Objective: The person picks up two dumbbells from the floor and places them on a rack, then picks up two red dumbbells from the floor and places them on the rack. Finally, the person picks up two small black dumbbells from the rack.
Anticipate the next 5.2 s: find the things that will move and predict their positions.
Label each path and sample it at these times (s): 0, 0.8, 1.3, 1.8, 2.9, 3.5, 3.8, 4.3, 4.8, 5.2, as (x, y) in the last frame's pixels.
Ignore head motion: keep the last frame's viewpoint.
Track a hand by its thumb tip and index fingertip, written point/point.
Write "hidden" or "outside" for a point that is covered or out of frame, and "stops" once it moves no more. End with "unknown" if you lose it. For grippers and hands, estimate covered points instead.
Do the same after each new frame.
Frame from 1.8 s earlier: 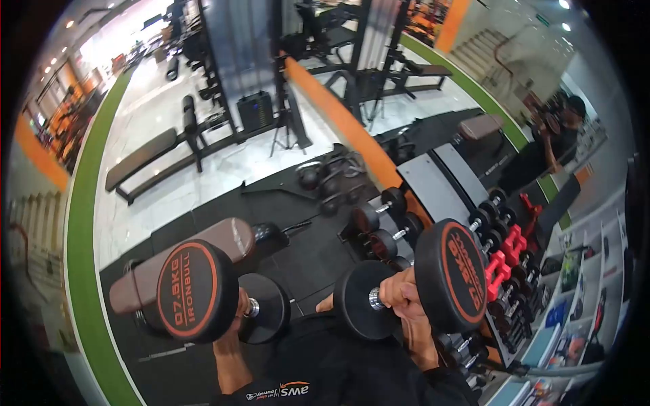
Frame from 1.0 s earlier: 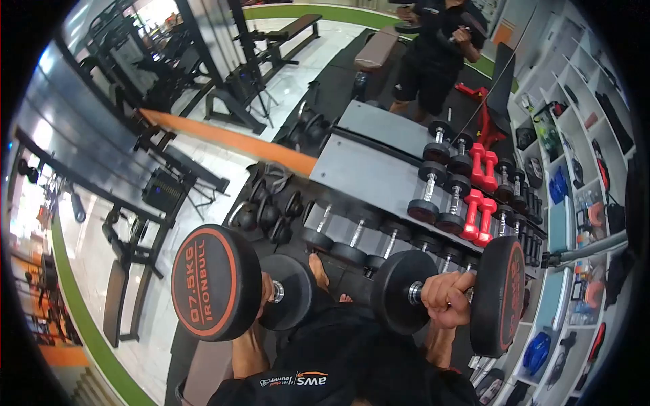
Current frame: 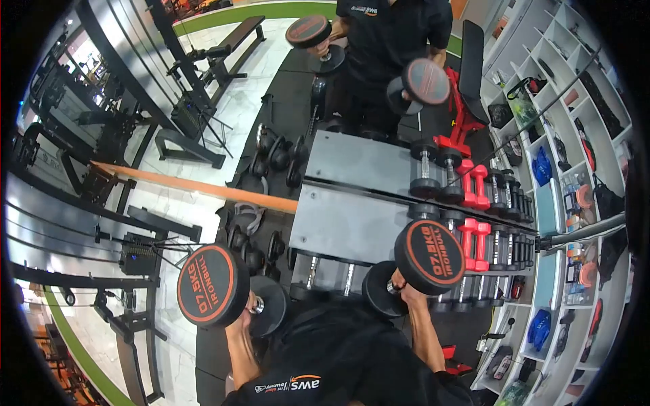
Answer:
large black 7.5 kg dumbbell: (234, 294) (255, 273) (278, 258) (315, 234) (338, 225) (345, 217) stops
large black 7.5 kg dumbbell: (414, 272) (389, 232) (387, 228) stops
left hand: (236, 291)/(243, 295) (265, 270)/(264, 268) (290, 255)/(289, 254) (330, 225)/(325, 231) (354, 212)/(351, 216) (357, 239)/(352, 221) (347, 255)/(345, 237) stops
right hand: (406, 263)/(404, 276) (382, 222)/(386, 226) (380, 219)/(384, 222) stops

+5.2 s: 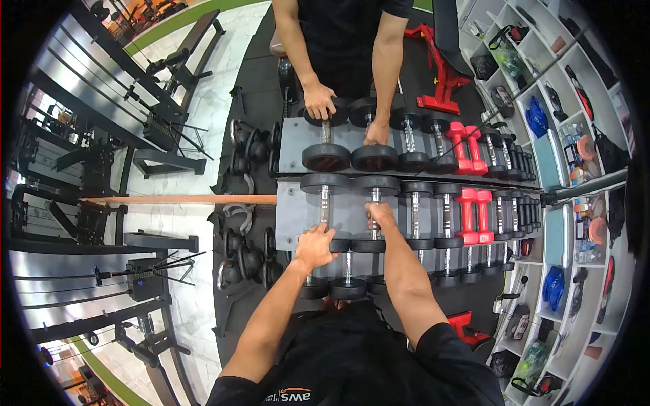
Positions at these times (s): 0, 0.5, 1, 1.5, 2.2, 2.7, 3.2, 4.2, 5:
left hand: (335, 255)/(330, 237) (336, 256)/(328, 238) (337, 255)/(330, 238) (336, 257)/(329, 233) (394, 338)/(396, 313) outside/(468, 392) outside/(490, 394) (530, 336)/(538, 314) (555, 317)/(561, 298)
right hand: (365, 205)/(368, 213) (361, 243)/(370, 238) (361, 244)/(370, 239) (364, 252)/(374, 235) (434, 389)/(461, 375) outside outside (519, 359)/(529, 348) (551, 330)/(556, 319)

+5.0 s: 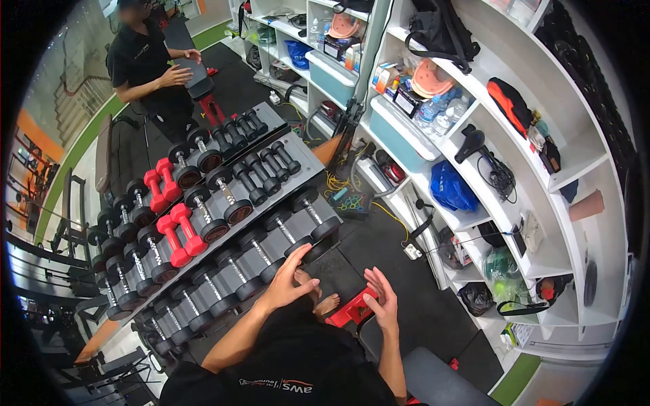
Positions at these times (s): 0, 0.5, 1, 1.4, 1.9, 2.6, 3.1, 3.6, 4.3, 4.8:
left hand: (317, 283)/(310, 247) (304, 227)/(290, 198) (266, 209)/(248, 189) (275, 186)/(251, 174) (304, 168)/(279, 164) (283, 162)/(265, 154) stops
right hand: (364, 296)/(376, 269) (332, 247)/(336, 214) (296, 211)/(296, 183) (303, 180)/(295, 157) (311, 153)/(299, 136) (294, 155)/(283, 135) (288, 159)/(287, 149) (274, 154)/(286, 149) (281, 154)/(293, 148) (281, 154)/(294, 149)

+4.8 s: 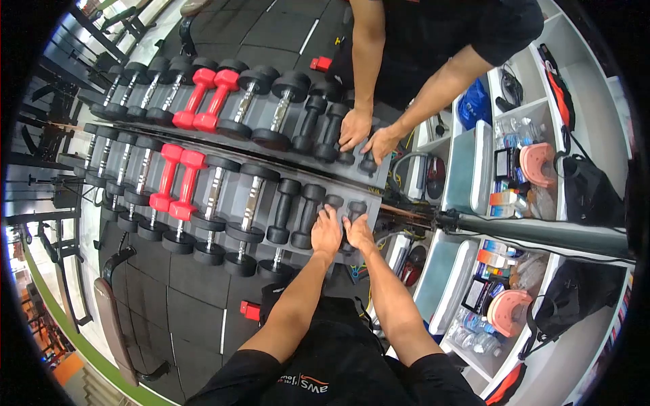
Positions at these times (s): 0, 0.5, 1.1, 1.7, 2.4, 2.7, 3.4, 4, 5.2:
small black dumbbell: (329, 217) (331, 219) (331, 220) (331, 241) (314, 362) (315, 384) outside outside outside
small black dumbbell: (352, 223) (353, 224) (352, 225) (352, 225) (368, 275) (399, 343) (390, 391) outside outside
left hand: (335, 222)/(325, 205) (336, 222)/(328, 207) (336, 221)/(327, 206) (343, 244)/(325, 234) (321, 354)/(320, 354) (328, 379)/(324, 376) outside outside outside
right hand: (344, 217)/(361, 221) (344, 217)/(365, 217) (342, 218)/(363, 218) (342, 220)/(359, 217) (356, 274)/(358, 269) (382, 352)/(389, 345) (372, 398)/(380, 393) outside outside

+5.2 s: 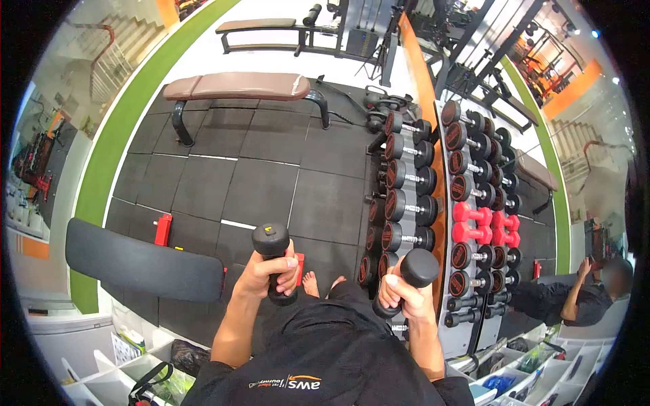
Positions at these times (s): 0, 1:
small black dumbbell: (276, 262) (334, 150)
small black dumbbell: (406, 281) (430, 145)
left hand: (292, 263)/(284, 264) (351, 148)/(343, 153)
right hand: (388, 278)/(396, 283) (415, 148)/(421, 150)

